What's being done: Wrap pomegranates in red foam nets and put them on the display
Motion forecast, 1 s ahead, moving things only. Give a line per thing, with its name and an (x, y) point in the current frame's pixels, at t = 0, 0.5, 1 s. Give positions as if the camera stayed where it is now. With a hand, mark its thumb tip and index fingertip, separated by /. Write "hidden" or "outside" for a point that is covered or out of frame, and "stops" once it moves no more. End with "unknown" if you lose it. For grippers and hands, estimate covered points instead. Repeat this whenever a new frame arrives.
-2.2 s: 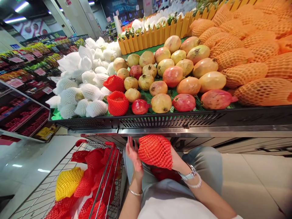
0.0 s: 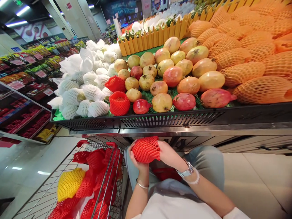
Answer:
yellowish pomegranate: (144, 150) (144, 146) (151, 146)
left hand: (131, 151)/(135, 145) (137, 144)/(139, 142) unknown
right hand: (150, 149)/(146, 150) (155, 161)/(158, 131) (145, 161)/(148, 149)

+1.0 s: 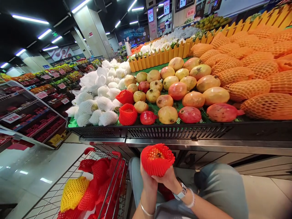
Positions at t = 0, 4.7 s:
yellowish pomegranate: (157, 158) (127, 103)
red foam net: (157, 161) (127, 103)
right hand: (151, 174)/(155, 161) (141, 97)/(136, 94)

